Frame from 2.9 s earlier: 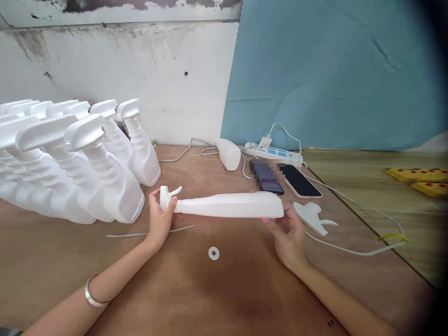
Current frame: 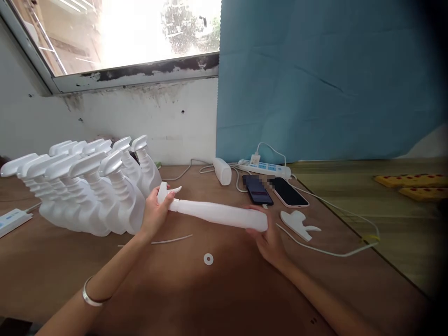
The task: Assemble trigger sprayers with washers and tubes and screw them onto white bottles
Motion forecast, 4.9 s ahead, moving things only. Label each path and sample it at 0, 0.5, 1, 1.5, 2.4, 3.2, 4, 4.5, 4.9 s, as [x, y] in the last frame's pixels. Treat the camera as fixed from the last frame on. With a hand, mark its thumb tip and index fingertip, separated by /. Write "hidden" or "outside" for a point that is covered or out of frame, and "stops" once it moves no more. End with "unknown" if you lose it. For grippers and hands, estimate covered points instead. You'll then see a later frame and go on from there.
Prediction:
white plastic bottle: [223, 215] [229, 216] [220, 219] [170, 187] [168, 189] [166, 182] stops
white trigger sprayer: [165, 193] [180, 187] [181, 150] [159, 153] [165, 150] [157, 147] stops
white trigger sprayer: [298, 224] [298, 224] [298, 224] [298, 224] [298, 224] [298, 224] [278, 216] [218, 246] [207, 247]
white ring washer: [208, 259] [208, 259] [208, 259] [208, 259] [208, 259] [208, 259] [207, 253] [205, 250] [203, 248]
left hand: [176, 192]/[172, 190] [197, 197]/[190, 174] [206, 158]/[206, 148] [169, 156]/[165, 158] [173, 159]/[162, 151] [218, 200]/[224, 186] [205, 257]/[211, 250] [202, 253]/[206, 254] [203, 244]/[203, 246]
right hand: [247, 223]/[251, 208] [260, 212]/[242, 214] [243, 218]/[226, 220] [236, 216]/[225, 225] [231, 223]/[224, 228] [255, 215]/[260, 206] [272, 219]/[281, 210] [217, 248]/[219, 235] [209, 252]/[202, 236]

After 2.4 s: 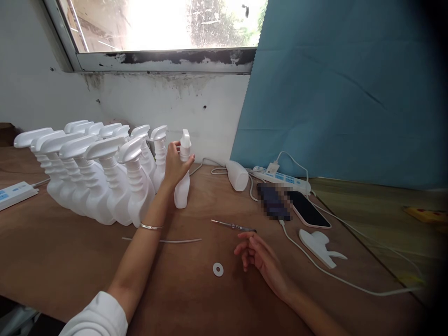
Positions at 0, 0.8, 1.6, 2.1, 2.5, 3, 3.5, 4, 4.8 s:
white trigger sprayer: [319, 247] [319, 247] [297, 234] [231, 257] [219, 256] [218, 260] [214, 258] [212, 260] [218, 261]
white ring washer: [218, 269] [218, 269] [217, 263] [216, 259] [215, 257] [215, 260] stops
left hand: [193, 155]/[183, 145] [253, 211]/[262, 195] [217, 268]/[224, 261] [215, 263]/[220, 265] [218, 254]/[217, 256] [219, 252]/[214, 248] [217, 265]/[214, 254] [218, 264]/[212, 257] [218, 267]/[217, 263]
right hand: [252, 236]/[241, 239] [275, 230]/[282, 221] [292, 236]/[303, 229] [232, 261]/[235, 246] [222, 263]/[217, 244] [222, 261]/[214, 247] [219, 262]/[216, 255] [219, 267]/[215, 252] [221, 263]/[214, 262]

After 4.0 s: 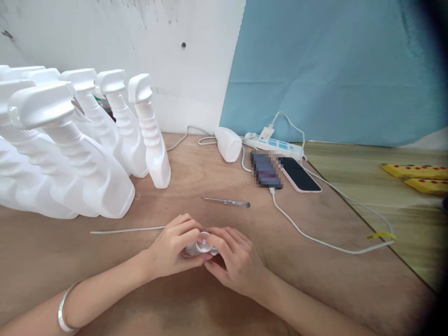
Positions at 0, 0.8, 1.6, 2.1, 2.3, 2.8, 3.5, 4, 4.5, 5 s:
white trigger sprayer: [202, 245] [209, 245] [212, 243] [209, 260] [206, 275] [199, 277] [190, 241] [190, 239] [188, 241] [187, 243]
thin white dip tube: [137, 229] [137, 229] [137, 229] [137, 229] [137, 229] [129, 229] [228, 174] [218, 164] [193, 166] [190, 194]
left hand: [209, 251]/[202, 245] [210, 256]/[207, 252] [207, 246]/[210, 238] [205, 262]/[210, 255] [211, 275]/[208, 267] [213, 277]/[208, 261] [206, 243]/[195, 237] [206, 242]/[195, 235] [204, 240]/[195, 227] [206, 243]/[196, 229]
right hand: [211, 252]/[205, 239] [212, 249]/[204, 250] [212, 248]/[212, 238] [222, 220]/[219, 220] [198, 228]/[194, 217] [200, 220]/[199, 224] [211, 216]/[211, 215] [206, 224]/[206, 222] [201, 232]/[199, 228] [203, 231]/[200, 239]

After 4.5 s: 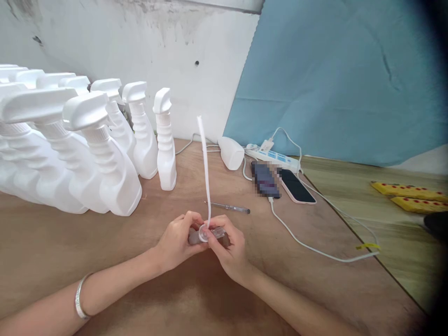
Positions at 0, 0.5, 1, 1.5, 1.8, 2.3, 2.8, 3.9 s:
white plastic bottle: [232, 153] [232, 153] [232, 153] [232, 153] [260, 140] [383, 97] [352, 110] [257, 201]
white trigger sprayer: [204, 234] [202, 235] [204, 235] [202, 230] [195, 228] [197, 232] [198, 237] [186, 224]
thin white dip tube: [206, 171] [203, 196] [212, 182] [210, 175] [220, 174] [230, 179] [237, 189] hidden
left hand: [209, 241]/[201, 227] [211, 243]/[202, 230] [211, 242]/[200, 228] [206, 226]/[200, 218] [202, 218]/[199, 214] [204, 223]/[200, 218] [206, 232]/[204, 221] [200, 214]/[195, 204]
right hand: [207, 232]/[205, 229] [209, 231]/[207, 238] [212, 231]/[207, 233] [230, 163]/[250, 155] [274, 143]/[286, 139] outside/[439, 83] [443, 101]/[407, 101] [304, 202]/[295, 208]

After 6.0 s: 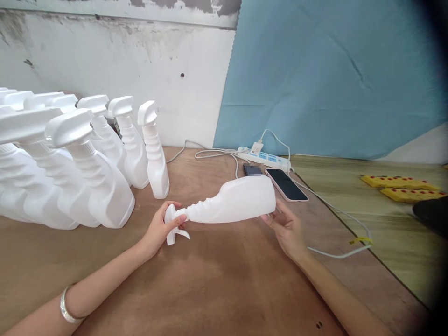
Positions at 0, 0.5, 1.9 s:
white plastic bottle: [237, 201] [239, 205] [240, 217]
left hand: [187, 214]/[181, 208] [189, 218]/[181, 208] [192, 223]/[184, 213]
right hand: [262, 215]/[266, 196] [280, 209]/[278, 211] [264, 207]/[268, 203]

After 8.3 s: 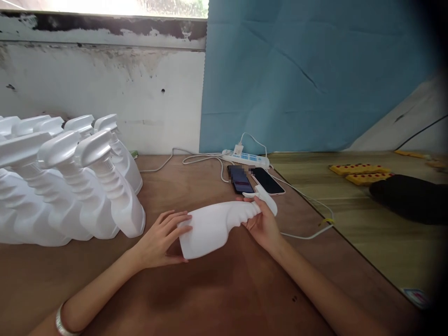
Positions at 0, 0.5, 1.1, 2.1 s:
white plastic bottle: [211, 228] [203, 240] [200, 233] [190, 208]
white trigger sprayer: [264, 200] [256, 204] [260, 205] [286, 196]
left hand: [186, 261]/[192, 228] [172, 280]/[176, 236] [173, 222]/[172, 210] [169, 209]/[175, 207]
right hand: [253, 196]/[248, 200] [249, 201]/[240, 204] [250, 201]/[240, 205] [266, 194]/[264, 192]

